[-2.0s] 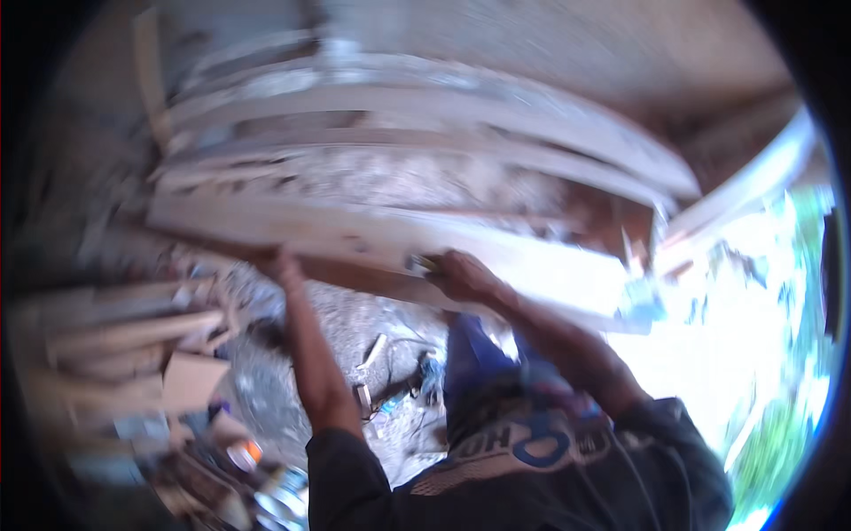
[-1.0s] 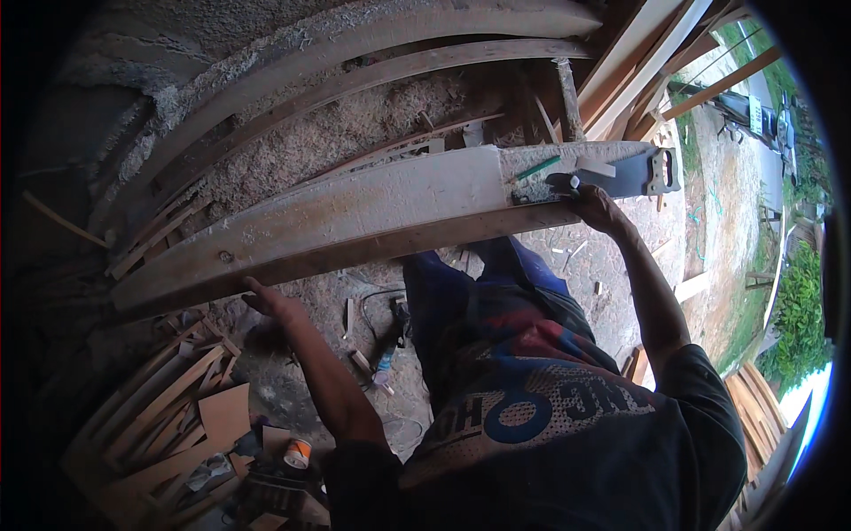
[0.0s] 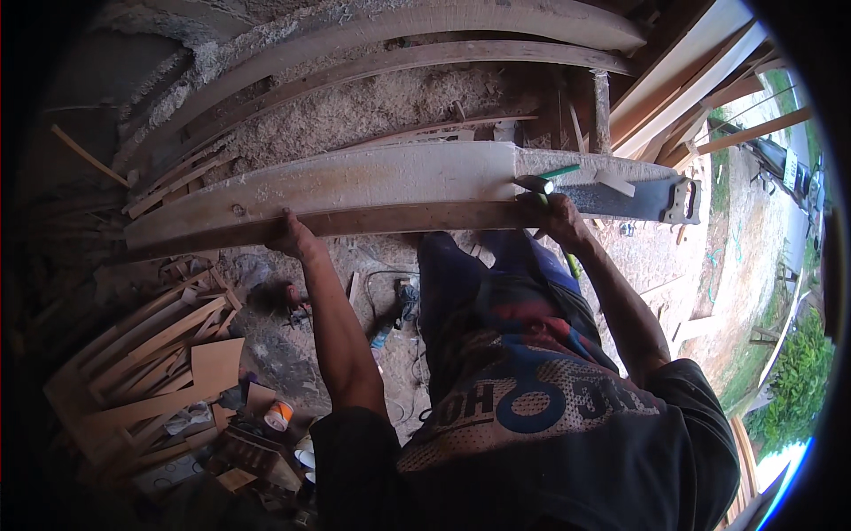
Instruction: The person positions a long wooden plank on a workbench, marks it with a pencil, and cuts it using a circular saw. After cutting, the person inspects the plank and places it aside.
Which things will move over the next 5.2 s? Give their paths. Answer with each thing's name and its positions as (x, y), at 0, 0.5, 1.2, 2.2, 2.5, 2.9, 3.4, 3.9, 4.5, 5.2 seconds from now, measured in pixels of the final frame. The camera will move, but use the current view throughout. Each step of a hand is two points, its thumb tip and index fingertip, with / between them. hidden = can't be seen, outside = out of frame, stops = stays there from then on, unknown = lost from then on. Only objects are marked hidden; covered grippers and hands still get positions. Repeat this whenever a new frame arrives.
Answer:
hammer with green handle: (547, 203) (547, 202) (549, 195) (585, 188) (578, 183) (583, 189) (582, 193) (583, 201) (289, 106) (130, 254)
long narrow dark wooden plank: (348, 222) (348, 222) (352, 222) (280, 215) (282, 216) (281, 216) (281, 217) (283, 218) (272, 214) (279, 217)
left hand: (289, 207)/(268, 231) (292, 206)/(265, 233) (289, 205)/(266, 230) (197, 226)/(188, 249) (199, 228)/(190, 252) (198, 227)/(190, 251) (200, 227)/(190, 253) (173, 240)/(168, 249) (176, 236)/(165, 244) (184, 233)/(171, 244)
right hand: (525, 208)/(519, 202) (523, 208)/(517, 200) (524, 205)/(516, 196) (566, 186)/(566, 169) (546, 169)/(547, 154) (549, 176)/(552, 162) (552, 187)/(556, 176) (560, 191)/(565, 182) (291, 124)/(285, 104) (141, 246)/(127, 245)

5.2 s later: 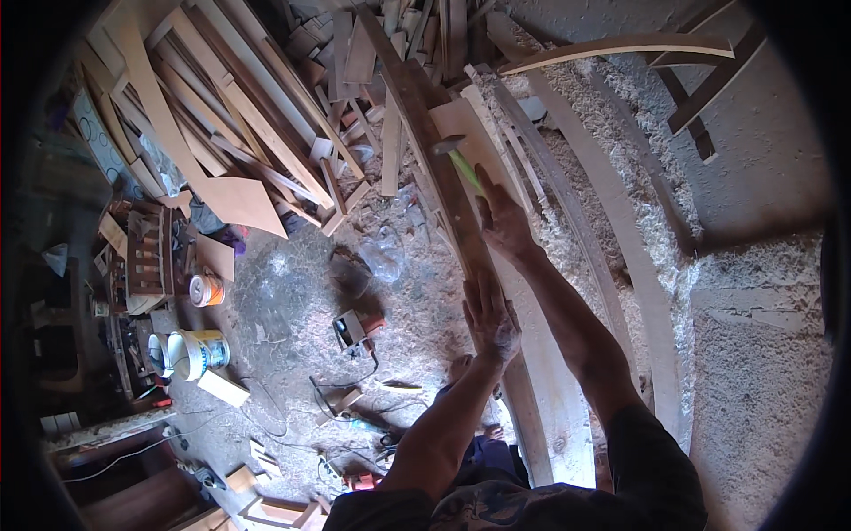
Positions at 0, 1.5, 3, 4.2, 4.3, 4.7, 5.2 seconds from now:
hammer with green handle: (463, 165) (612, 413) outside outside outside outside outside
long narrow dark wooden plank: (508, 358) (508, 358) (525, 452) (534, 469) stops
left hand: (508, 304)/(491, 277) (506, 285)/(482, 259) outside stops
right hand: (481, 199)/(483, 165) (592, 447)/(613, 426) outside outside outside outside outside

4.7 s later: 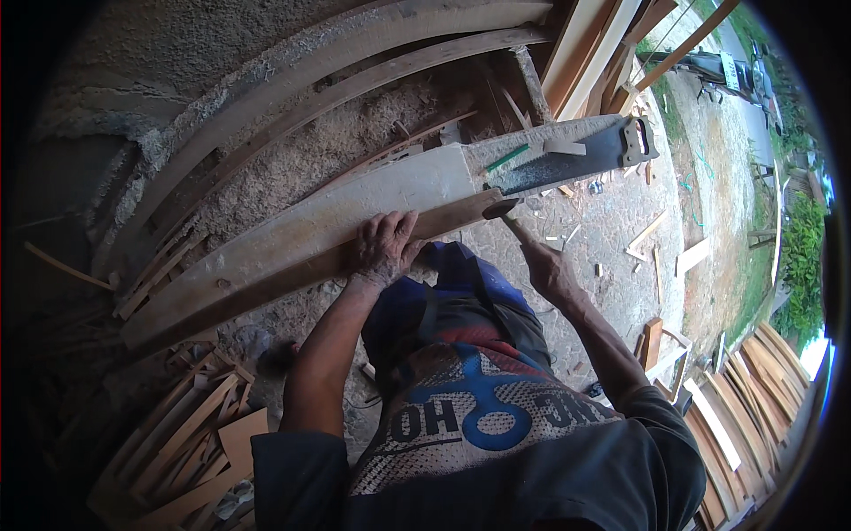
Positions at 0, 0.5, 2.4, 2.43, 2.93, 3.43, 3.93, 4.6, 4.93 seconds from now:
hammer with green handle: (515, 226) (525, 203) (245, 228) (235, 235) (172, 320) (176, 326) (178, 328) (317, 234) (370, 298)
long narrow dark wooden plank: (295, 276) (290, 282) (233, 308) (234, 308) (247, 297) stops
left hand: (420, 247)/(416, 215) (424, 244)/(419, 212) (210, 295)/(199, 320) (209, 296)/(200, 323) (213, 296)/(214, 328) (212, 295)/(213, 328) (213, 291)/(211, 326) (201, 298)/(206, 329) (207, 298)/(209, 326)
right hand: (529, 252)/(519, 221) (527, 232)/(527, 199) (253, 244)/(239, 234) (243, 250)/(228, 242) (183, 314)/(165, 318) (181, 319)/(166, 326) (190, 317)/(172, 322) (343, 249)/(320, 230) (395, 301)/(371, 291)

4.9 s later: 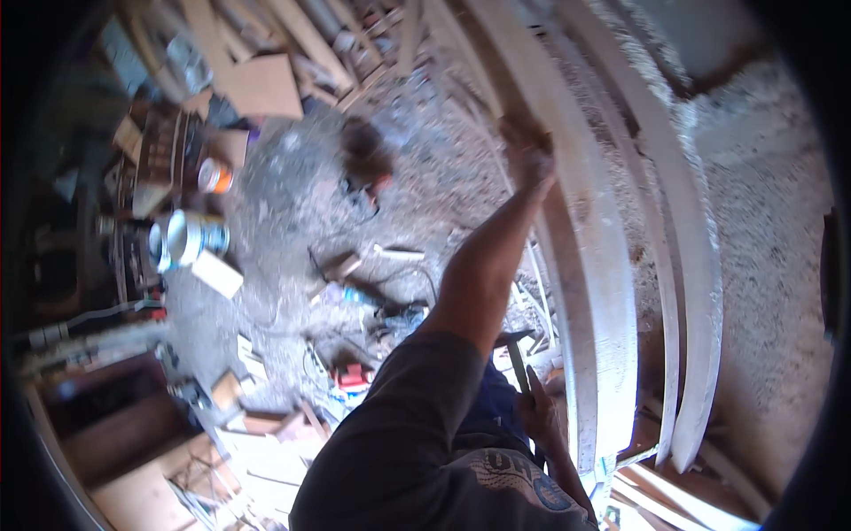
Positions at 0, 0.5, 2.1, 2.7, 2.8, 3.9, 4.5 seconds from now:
hammer with green handle: (517, 362) (500, 325) hidden hidden hidden (451, 202) (451, 202)
red and grey circular saw: (364, 191) (364, 191) (364, 191) (364, 191) (361, 195) (316, 186) (508, 299)
left hand: (532, 139)/(487, 120) (416, 372)/(406, 370) (392, 295)/(388, 297) (395, 288)/(391, 289) (395, 288)/(391, 289) (384, 317)/(385, 314) (371, 311)/(374, 307)
right hand: (521, 396)/(528, 367) (497, 330)/(500, 329) (396, 215)/(391, 210) (379, 221)/(380, 219) (381, 219)/(381, 217) (329, 214)/(322, 188) (467, 351)/(486, 310)

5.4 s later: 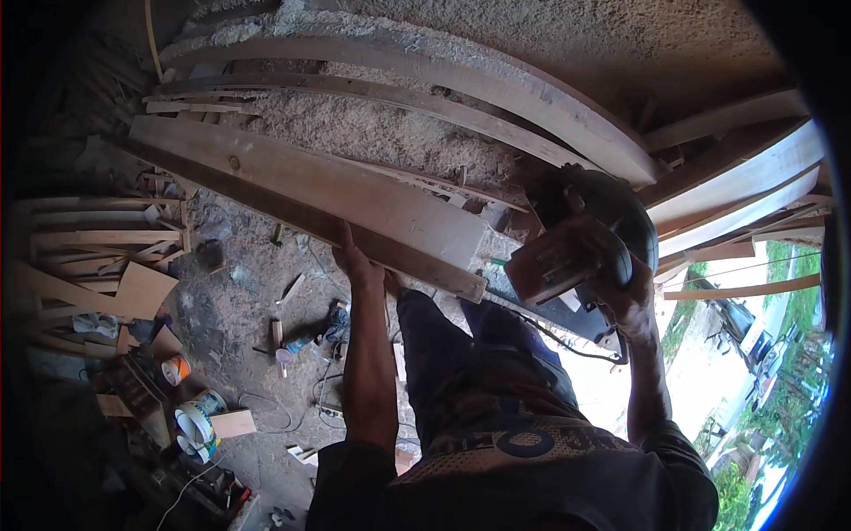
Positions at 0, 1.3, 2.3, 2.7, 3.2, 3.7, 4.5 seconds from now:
red and grey circular saw: (585, 242) (517, 265) (516, 260) (514, 261) (510, 259) (497, 254) (469, 239)
left hand: (342, 224)/(343, 217) (326, 207)/(319, 222) (327, 208)/(314, 226) stops
right hand: (596, 275)/(594, 249) (546, 314)/(536, 283) (550, 318)/(541, 293) (550, 316)/(543, 293) (546, 313)/(538, 292) (532, 308)/(525, 288) (504, 292)/(489, 266)

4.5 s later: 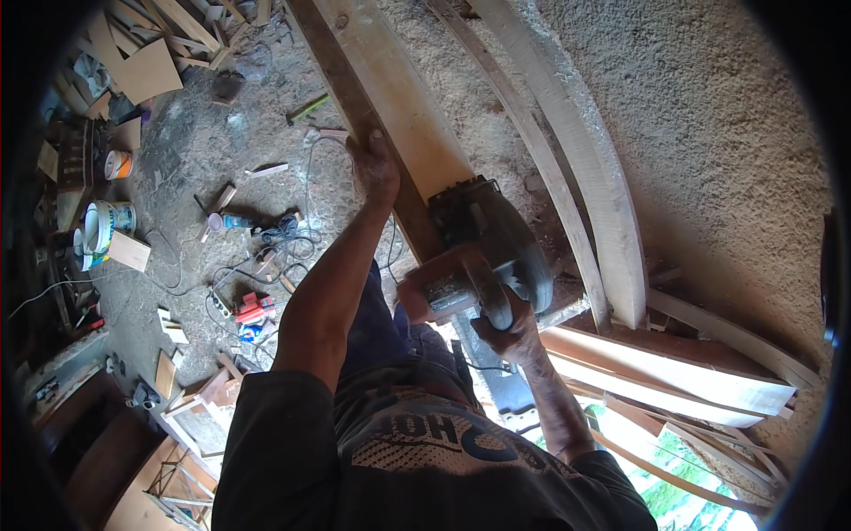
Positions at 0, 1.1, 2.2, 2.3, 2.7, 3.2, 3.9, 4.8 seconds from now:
red and grey circular saw: (480, 256) (462, 215) (442, 171) (439, 165) (425, 141) (412, 118) (412, 121) (405, 106)
left hand: (378, 133)/(348, 138) (376, 132)/(348, 132) (329, 77)/(318, 74) (328, 77)/(317, 73) (329, 77)/(319, 73) (330, 81)/(321, 72) (374, 291)/(386, 283) (308, 37)/(299, 31)
right hand: (478, 323)/(481, 293) (462, 281)/(464, 249) (440, 237)/(445, 217) (436, 229)/(441, 208) (423, 203)/(428, 180) (410, 173)/(414, 151) (407, 170)/(414, 147) (402, 161)/(407, 142)

